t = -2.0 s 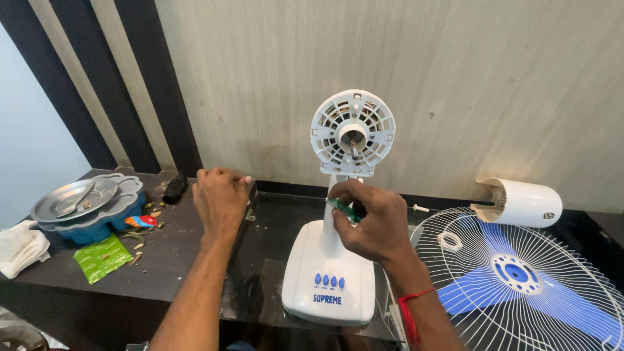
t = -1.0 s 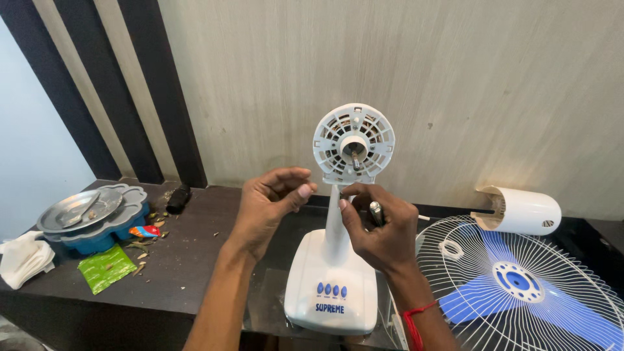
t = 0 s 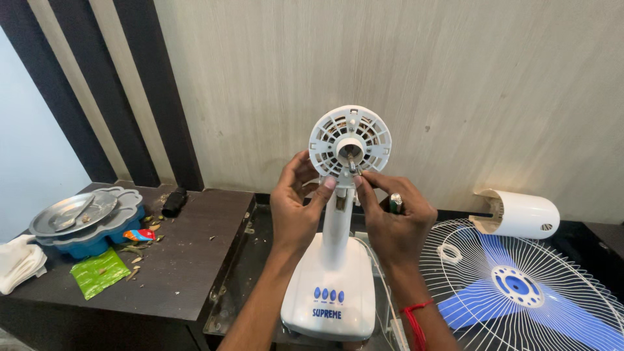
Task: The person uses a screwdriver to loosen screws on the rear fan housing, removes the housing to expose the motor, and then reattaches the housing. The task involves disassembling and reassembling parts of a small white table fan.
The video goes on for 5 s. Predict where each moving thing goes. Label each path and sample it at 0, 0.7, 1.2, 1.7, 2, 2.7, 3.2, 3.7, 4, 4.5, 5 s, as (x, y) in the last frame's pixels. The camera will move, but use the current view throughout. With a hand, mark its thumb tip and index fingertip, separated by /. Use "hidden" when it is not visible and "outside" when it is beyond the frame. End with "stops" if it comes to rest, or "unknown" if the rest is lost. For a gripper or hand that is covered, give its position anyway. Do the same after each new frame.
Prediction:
green-handled screwdriver: (395, 203) (387, 194) (384, 184) (399, 177) (399, 181) (398, 183) (392, 191) (387, 192) (396, 191) (424, 178) (409, 184)
left hand: (332, 180)/(311, 151) (330, 180)/(317, 161) (329, 178)/(317, 158) (330, 180)/(317, 160) (330, 179)/(318, 160) (329, 183)/(310, 164) (353, 195)/(343, 173) stops
right hand: (360, 182)/(366, 173) (353, 178)/(359, 174) (349, 173)/(358, 168) (352, 170)/(367, 181) (352, 168)/(372, 180) (351, 174)/(368, 185) (355, 171)/(361, 186) (354, 171)/(367, 192) (363, 170)/(380, 184) (409, 175)/(425, 170) (396, 178)/(420, 178)

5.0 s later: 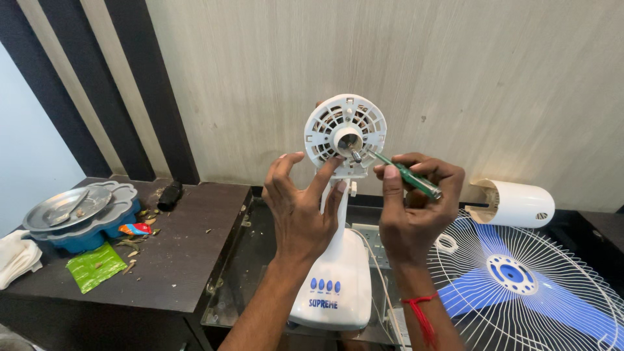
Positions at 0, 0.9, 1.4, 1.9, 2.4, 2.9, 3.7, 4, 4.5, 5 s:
green-handled screwdriver: (405, 175) (375, 191) (371, 190) (368, 190) (365, 193) (369, 192) (365, 194) (362, 196) (380, 183) (365, 179)
left hand: (345, 187)/(337, 163) (346, 188)/(336, 164) (344, 188)/(335, 163) (345, 189)/(337, 164) (345, 188)/(336, 162) (350, 190)/(343, 164) (343, 169)/(359, 177) (342, 172)/(354, 176) (340, 169)/(354, 176) (322, 169)/(330, 160)
right hand: (391, 169)/(416, 168) (362, 183)/(372, 185) (356, 183)/(371, 186) (351, 183)/(371, 185) (343, 187)/(371, 193) (346, 187)/(369, 186) (355, 194)/(369, 184) (358, 200)/(371, 191) (380, 194)/(404, 181) (366, 190)/(383, 179)

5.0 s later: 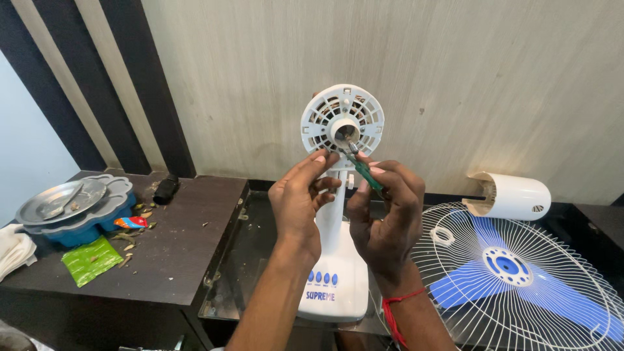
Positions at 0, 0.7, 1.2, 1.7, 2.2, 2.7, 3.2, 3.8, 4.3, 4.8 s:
green-handled screwdriver: (362, 171) (358, 173) (360, 173) (361, 174) (356, 177) (356, 180) (361, 186) (366, 187) (369, 185) (366, 179)
left hand: (318, 161)/(327, 152) (323, 161)/(334, 152) (321, 161)/(331, 150) (322, 163)/(331, 152) (322, 163)/(330, 150) (328, 168)/(340, 165) (341, 166)/(357, 166) (344, 164)/(357, 168) stops
right hand: (362, 182)/(379, 171) (353, 184)/(368, 174) (354, 183)/(372, 176) (356, 184)/(373, 176) (347, 184)/(372, 178) (340, 188)/(371, 184) (341, 187)/(374, 195) (351, 180)/(365, 175) (347, 180)/(367, 168) (369, 190)/(380, 182)

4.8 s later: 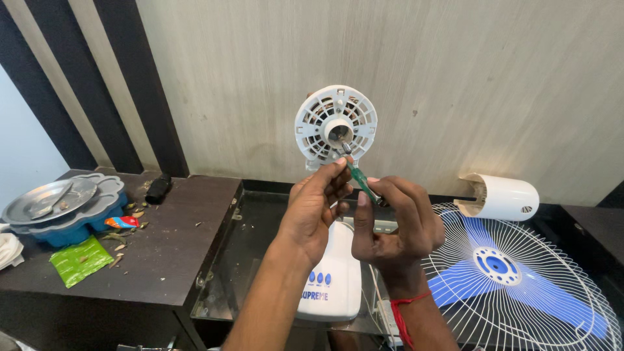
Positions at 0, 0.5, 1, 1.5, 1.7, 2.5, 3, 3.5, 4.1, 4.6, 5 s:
green-handled screwdriver: (361, 180) (357, 181) (347, 176) (354, 176) (357, 177) (357, 178) (354, 178) (349, 178) (361, 174) (358, 179) (354, 178)
left hand: (339, 163)/(351, 166) (336, 164)/(337, 162) (333, 187)/(323, 166) (337, 187)/(327, 165) (335, 187)/(325, 165) (338, 187)/(327, 165) stops
right hand: (364, 191)/(375, 184) (361, 190)/(371, 182) (346, 189)/(355, 177) (354, 184)/(367, 174) (358, 185)/(372, 178) (360, 183)/(372, 178) (340, 194)/(364, 189) (339, 194)/(360, 189) (357, 189)/(377, 194) (355, 188)/(376, 197) (344, 190)/(369, 197)

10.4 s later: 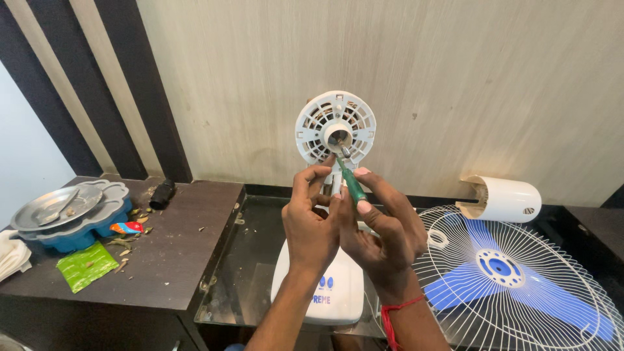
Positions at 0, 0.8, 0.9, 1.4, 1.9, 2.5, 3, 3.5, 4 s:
left hand: (342, 190)/(327, 172) (339, 192)/(326, 171) (338, 192)/(325, 170) (342, 189)/(326, 171) (339, 193)/(326, 171) (344, 189)/(329, 172) (316, 178)/(306, 165) (324, 161)/(306, 149) (326, 161)/(304, 144)
right hand: (340, 192)/(363, 202) (339, 195)/(362, 202) (340, 197)/(364, 203) (339, 196)/(360, 202) (341, 194)/(364, 201) (335, 197)/(357, 205) (345, 192)/(362, 199) (354, 190)/(370, 199) (352, 188)/(373, 194)

